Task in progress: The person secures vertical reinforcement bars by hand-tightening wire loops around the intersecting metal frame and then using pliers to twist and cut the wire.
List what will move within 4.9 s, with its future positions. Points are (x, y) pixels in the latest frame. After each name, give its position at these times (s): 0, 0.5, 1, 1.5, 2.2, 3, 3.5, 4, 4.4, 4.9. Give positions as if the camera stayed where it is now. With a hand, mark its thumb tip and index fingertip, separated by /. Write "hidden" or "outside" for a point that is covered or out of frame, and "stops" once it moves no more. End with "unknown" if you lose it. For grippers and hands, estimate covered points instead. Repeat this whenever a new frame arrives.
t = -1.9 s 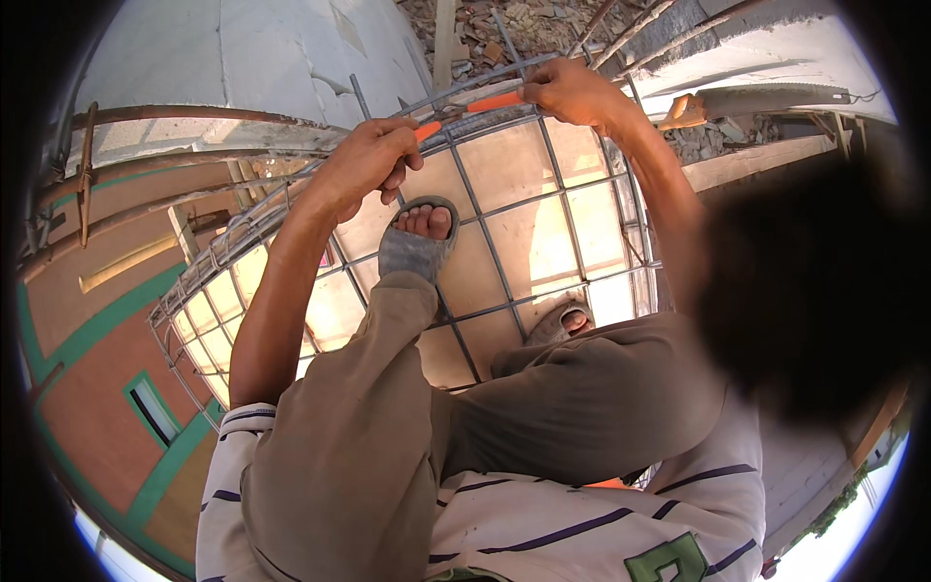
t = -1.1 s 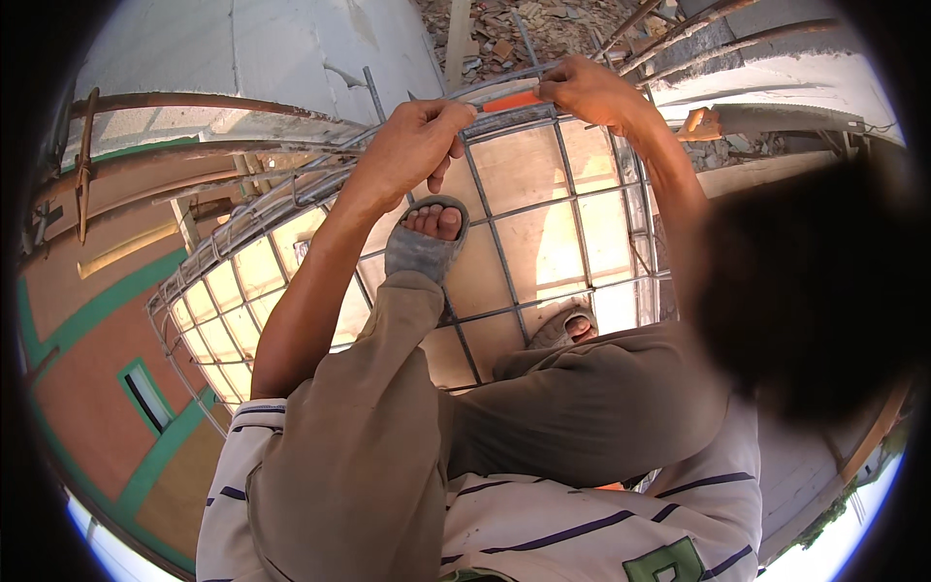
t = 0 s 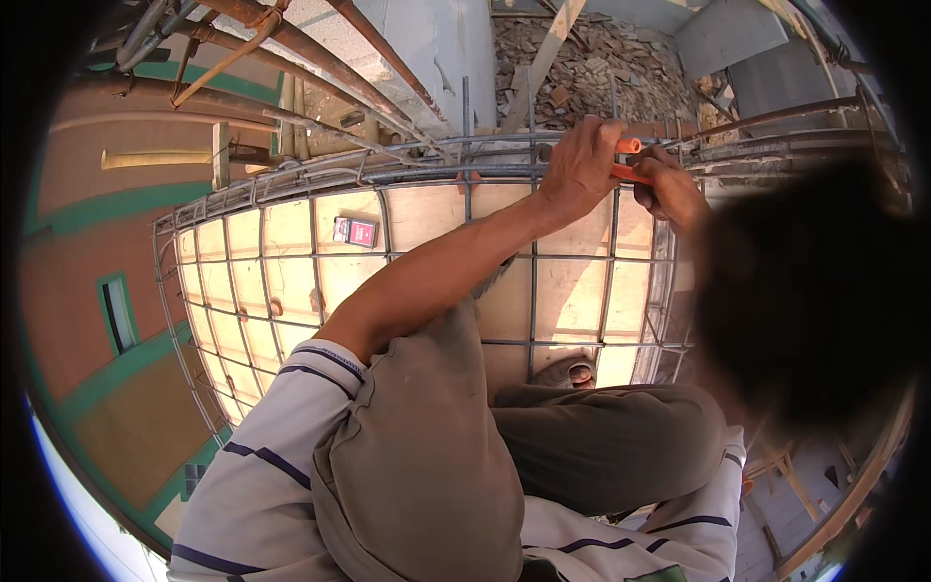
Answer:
orange-handled pliers: (618, 160) (612, 153) (583, 139) (574, 150) (492, 166) (536, 129) (544, 131) (572, 151) (562, 151) (556, 148)
left hand: (621, 175)/(622, 132) (615, 179)/(634, 129) (603, 175)/(613, 148) (583, 180)/(598, 135) (515, 182)/(519, 150) (534, 149)/(545, 123) (574, 186)/(563, 144) (583, 180)/(584, 134) (566, 177)/(573, 137) (569, 156)/(571, 120)
right hand: (638, 164)/(632, 171) (608, 133)/(611, 99) (601, 128)/(599, 109) (586, 110)/(573, 134) (487, 183)/(510, 116) (527, 157)/(520, 135) (508, 124)/(524, 130) (530, 153)/(582, 108) (522, 165)/(580, 109) (527, 161)/(563, 121)

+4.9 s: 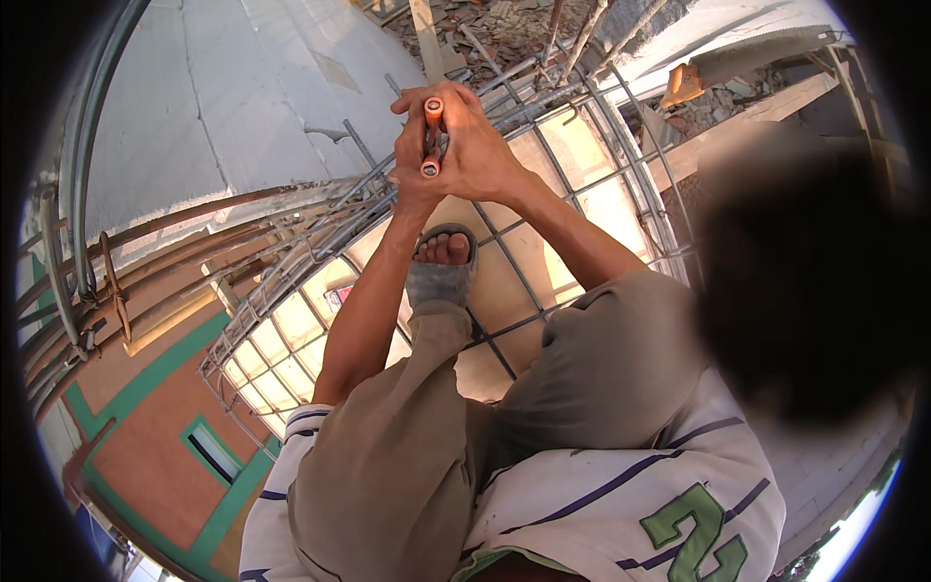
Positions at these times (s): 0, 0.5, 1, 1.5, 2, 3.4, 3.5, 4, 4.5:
orange-handled pliers: (432, 138) (451, 126) (424, 119) (415, 116) (397, 129) (392, 162) (381, 157) (401, 110) (391, 136)
left hand: (455, 133)/(437, 99) (462, 129)/(454, 99) (453, 122)/(445, 93) (453, 128)/(447, 112) (457, 128)/(427, 118) (429, 167)/(425, 130) (425, 162)/(419, 126) (454, 134)/(446, 114) (444, 161)/(428, 146)
right hand: (406, 172)/(412, 115) (419, 138)/(434, 113) (402, 158)/(405, 108) (368, 124)/(384, 129) (381, 153)/(378, 142) (390, 176)/(358, 152) (385, 173)/(366, 167) (384, 141)/(377, 122) (351, 166)/(377, 146)

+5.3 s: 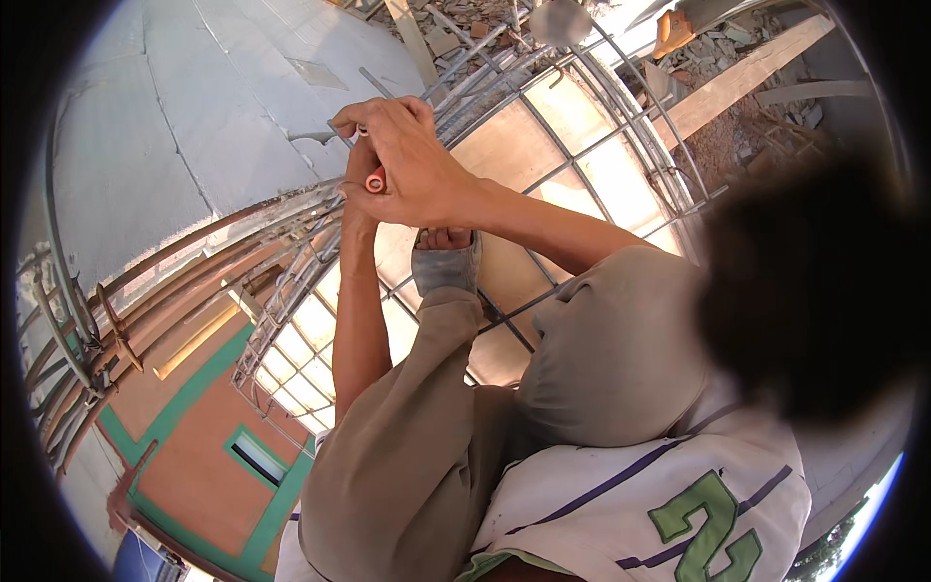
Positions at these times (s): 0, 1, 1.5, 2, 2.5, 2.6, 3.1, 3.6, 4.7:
orange-handled pliers: (375, 178) (372, 91) (405, 72) (269, 60) (412, 106) (441, 171) (544, 255) (593, 194) (798, 125)
left hand: (415, 163)/(404, 130) (422, 113)/(424, 99) (434, 59)/(436, 44) (287, 7)/outside (443, 71)/(473, 39) (475, 126)/(521, 108) (553, 288)/(583, 269) (585, 270)/(626, 238) unknown
right hand: (344, 186)/(343, 124) (361, 120)/(344, 85) (485, 69)/(482, 42) (530, 133)/(520, 130) (569, 120)/(515, 145) (592, 119)/(528, 148) (596, 219)/(537, 252) (608, 225)/(580, 204) (783, 182)/(787, 170)

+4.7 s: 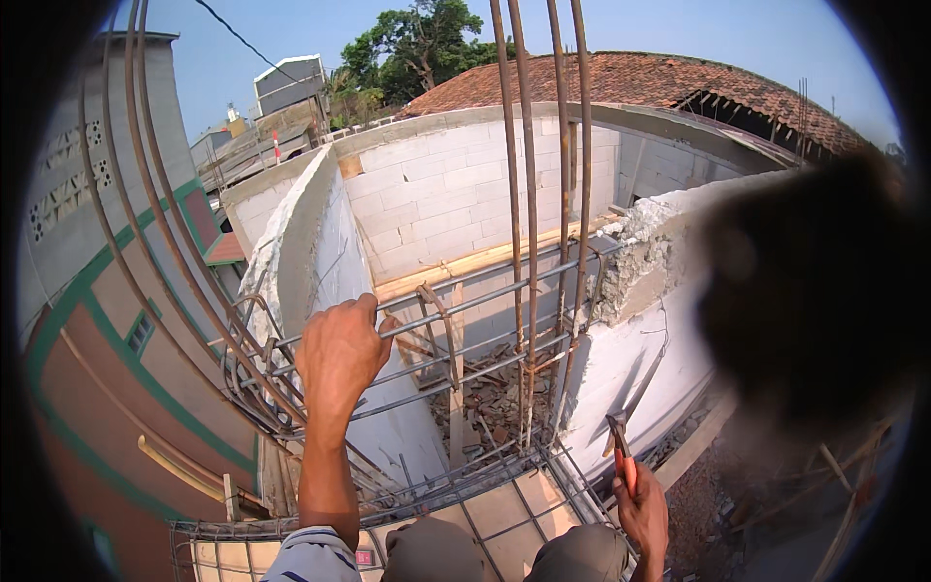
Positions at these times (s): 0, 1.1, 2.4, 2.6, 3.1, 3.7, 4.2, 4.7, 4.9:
orange-handled pliers: (624, 458) (523, 517) hidden hidden hidden hidden hidden hidden hidden
left hand: (388, 326)/(363, 328) (394, 328)/(374, 327) (372, 407)/(368, 386) (370, 399)/(365, 378) (381, 396)/(375, 367) (385, 403)/(388, 378) (304, 513)/(319, 512) (338, 548)/(349, 549) (370, 572)/(392, 569)
right hand: (617, 484)/(625, 480) (551, 530)/(537, 520) unknown

